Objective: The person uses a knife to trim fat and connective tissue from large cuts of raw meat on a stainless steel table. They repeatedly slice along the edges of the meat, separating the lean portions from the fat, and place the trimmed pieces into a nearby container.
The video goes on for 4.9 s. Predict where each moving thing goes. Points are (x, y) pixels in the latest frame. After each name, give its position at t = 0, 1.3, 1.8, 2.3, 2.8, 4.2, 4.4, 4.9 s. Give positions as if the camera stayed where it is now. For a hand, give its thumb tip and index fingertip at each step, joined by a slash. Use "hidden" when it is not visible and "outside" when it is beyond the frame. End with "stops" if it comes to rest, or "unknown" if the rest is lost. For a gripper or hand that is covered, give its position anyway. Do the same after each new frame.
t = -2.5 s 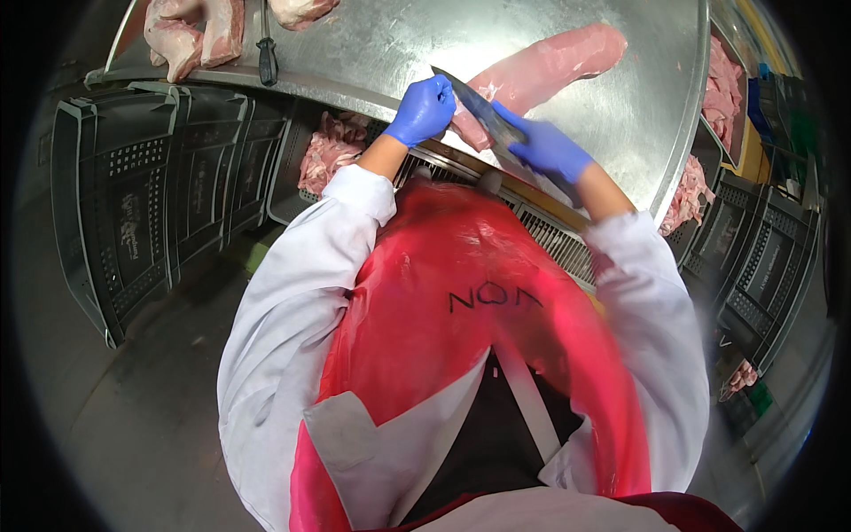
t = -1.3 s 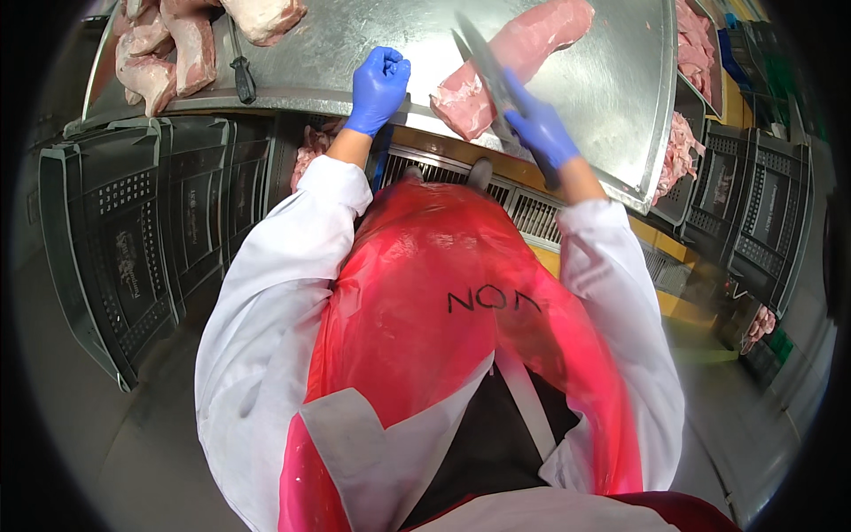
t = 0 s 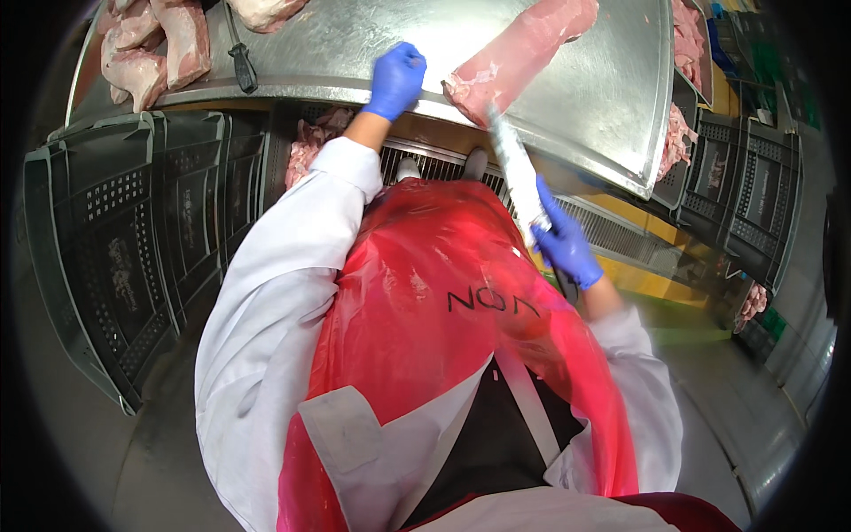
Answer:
large black-handled butcher knife: (525, 193) (452, 89) (543, 21) (541, 29) (502, 44) (487, 83) (471, 141) (540, 22)
lean pink pork loin: (519, 56) (519, 56) (507, 51) (517, 49) (523, 38) stops
small meat trimming: hidden hidden hidden hidden hidden (466, 40) (418, 21) hidden
left hand: (425, 58)/(420, 59) (367, 8)/(367, 15) (432, 52)/(418, 50) (453, 59)/(451, 62) (420, 60)/(416, 59) (469, 41)/(466, 40) (411, 12)/(409, 6) (496, 81)/(496, 36)
right hand: (535, 227)/(539, 178) (444, 107)/(469, 74) (540, 38)/(554, 6) (535, 44)/(555, 19) (505, 60)/(513, 28) (491, 89)/(493, 51) (491, 163)/(476, 117) (541, 37)/(547, 7)

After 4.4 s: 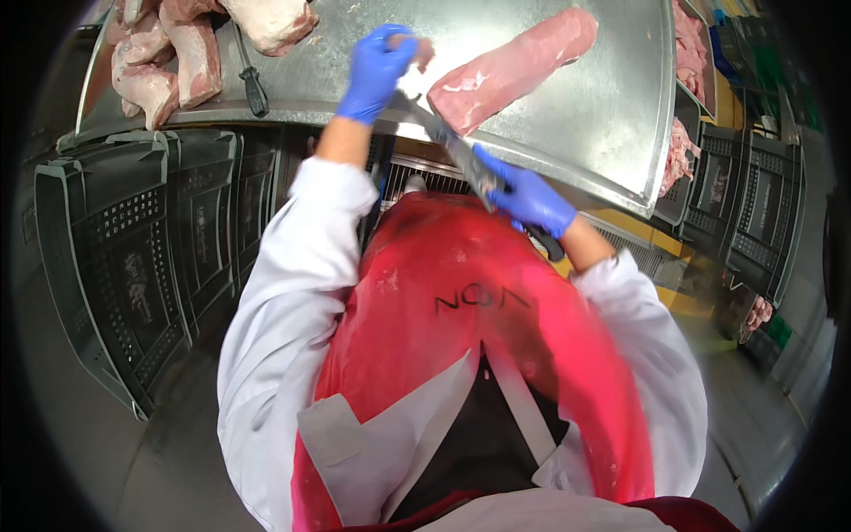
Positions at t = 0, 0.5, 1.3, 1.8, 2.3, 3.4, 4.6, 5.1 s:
large black-handled butcher knife: (473, 170) (543, 44) (621, 161) (650, 170) (626, 115) (621, 107) outside (569, 11)
lean pink pork loin: (513, 69) (521, 63) outside hidden hidden hidden hidden hidden
short lean pork loin half: hidden hidden (593, 49) (559, 42) hidden hidden hidden hidden
long fat-capped pork loin: hidden hidden outside outside outside outside (462, 20) (483, 20)
left hand: (415, 44)/(413, 36) (499, 107)/(499, 62) outside (534, 57)/(507, 19) outside outside outside outside
right hand: (492, 191)/(478, 146) (544, 60)/(550, 29) (620, 188)/(630, 153) (645, 192)/(658, 169) (623, 141)/(636, 116) (614, 126)/(630, 109) outside outside

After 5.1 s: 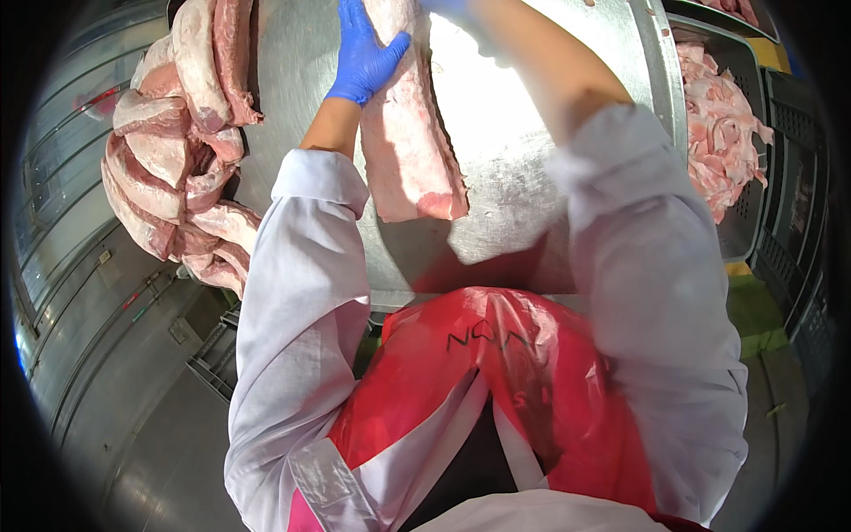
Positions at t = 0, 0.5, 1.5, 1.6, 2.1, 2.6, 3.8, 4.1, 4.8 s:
large black-handled butcher knife: (457, 41) (460, 68) (590, 312) (607, 314) (643, 221) (454, 91) (438, 319) (395, 343) (436, 60)
long fat-capped pork loin: (403, 104) (414, 98) (438, 102) (415, 96) (448, 178) (439, 211) (356, 355) (356, 355) (383, 261)
long reddish meat strip: hidden hidden hidden hidden hidden (398, 122) (302, 292) (289, 321) hidden
left hand: outside (416, 95)/(370, 45) (439, 73)/(363, 40) (415, 71)/(372, 50) (452, 97)/(419, 59) (389, 75)/(397, 71) unknown
right hand: outside (441, 52)/(435, 6) (588, 347)/(610, 302) (600, 344)/(626, 301) (642, 251)/(659, 194) (458, 119)/(454, 64) (449, 333)/(421, 290) (406, 354)/(375, 324) (434, 76)/(408, 31)

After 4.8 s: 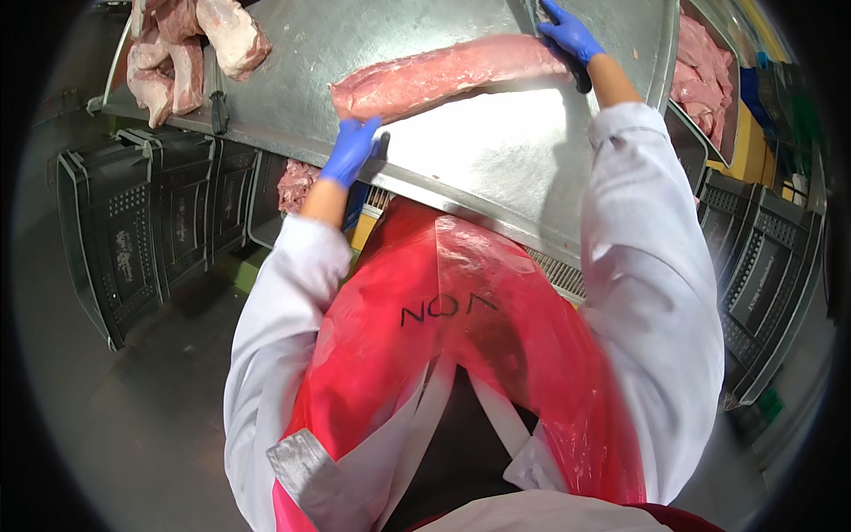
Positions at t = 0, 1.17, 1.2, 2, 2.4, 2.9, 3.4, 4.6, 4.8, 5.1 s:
large black-handled butcher knife: (548, 19) (497, 145) (505, 167) (495, 137) (504, 156) (546, 148) (454, 124) (437, 143) (473, 203) (548, 172)
small meat trimming: hidden hidden hidden (431, 96) (381, 99) hidden hidden hidden hidden hidden
small fat trimming: hidden hidden hidden hidden hidden hidden (419, 141) (418, 166) (406, 173) (322, 167)
left hand: (370, 121)/(369, 122) (348, 80)/(341, 76) (349, 76)/(343, 73) (424, 75)/(427, 76) (366, 82)/(367, 81) (265, 185)/(256, 183) (424, 144)/(419, 139) (416, 173)/(407, 174) (398, 176)/(391, 177) (337, 173)/(313, 157)
right hand: (544, 23)/outside (506, 165)/(496, 113) (518, 196)/(508, 139) (515, 152)/(485, 110) (547, 175)/(503, 139) (578, 176)/(545, 128) (468, 140)/(452, 96) (455, 161)/(437, 117) (498, 216)/(465, 175) (562, 205)/(557, 148)

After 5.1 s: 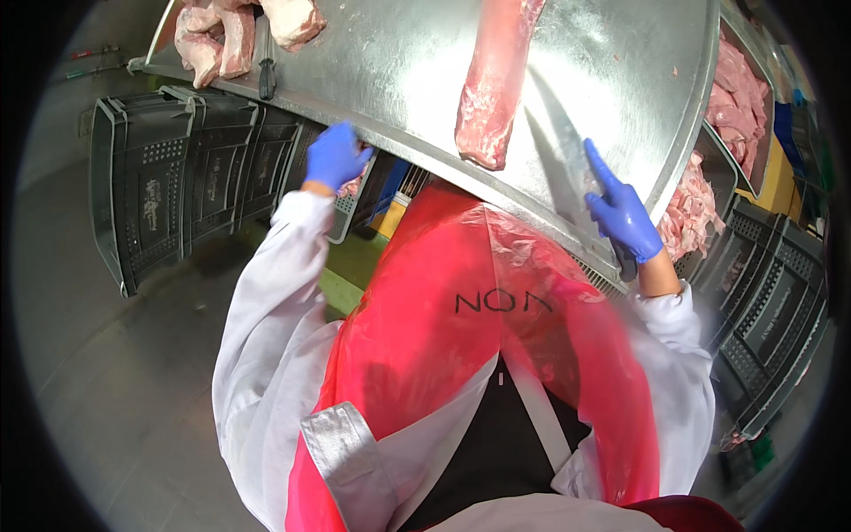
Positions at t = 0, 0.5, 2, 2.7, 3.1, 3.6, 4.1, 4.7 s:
large black-handled butcher knife: (580, 166) (613, 217) (659, 196) (645, 195) (605, 126) (613, 144) (620, 144) (624, 123)
long fat-capped pork loin: (497, 73) (474, 68) (550, 81) (523, 67) (521, 51) (523, 53) (490, 52) (478, 30)
left hand: (375, 152)/(353, 135) (482, 43)/(474, 44) (605, 110)/(615, 95) (570, 109)/(573, 100) (560, 66)/(559, 55) (557, 77)/(560, 52) (550, 49)/(558, 36) (466, 53)/(481, 20)
right hand: (592, 199)/(590, 145) (603, 244)/(627, 200) (641, 213)/(665, 197) (629, 201)/(656, 181) (594, 130)/(620, 108) (600, 142)/(619, 116) (604, 147)/(606, 144) (610, 138)/(637, 119)

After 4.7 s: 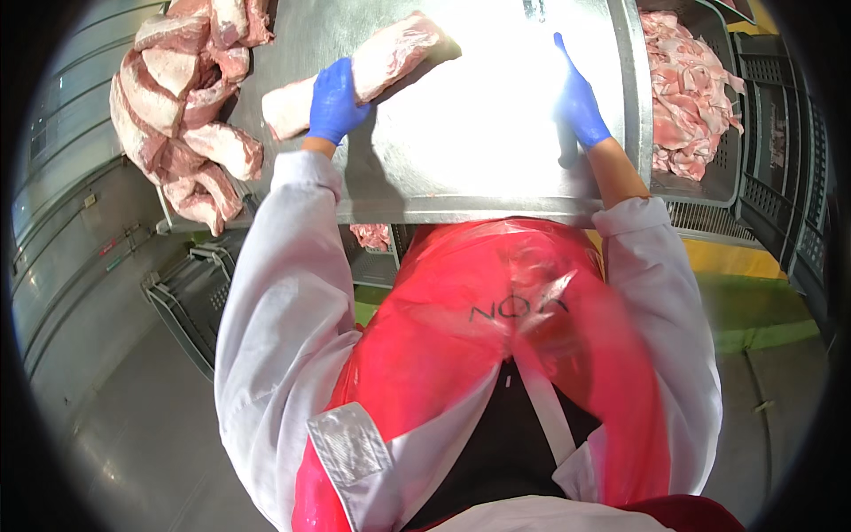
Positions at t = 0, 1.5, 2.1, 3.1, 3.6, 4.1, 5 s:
large black-handled butcher knife: (547, 51) (443, 67) (569, 144) (397, 68) (432, 131) (396, 99) (364, 87)
long fat-capped pork loin: (352, 77) (364, 73) (343, 91) (320, 122) (315, 125) (312, 118) (303, 122)
left hand: (367, 97)/(354, 61) (364, 82)/(372, 54) (413, 56)/(409, 22) (370, 66)/(366, 65) (348, 58)/(349, 59) (346, 55)/(350, 48) (367, 43)/(372, 38)
right hand: (543, 79)/(558, 34) (430, 68)/(446, 30) (556, 168)/(589, 123) (422, 93)/(401, 52) (428, 129)/(407, 86) (384, 100)/(384, 88) (370, 113)/(373, 85)

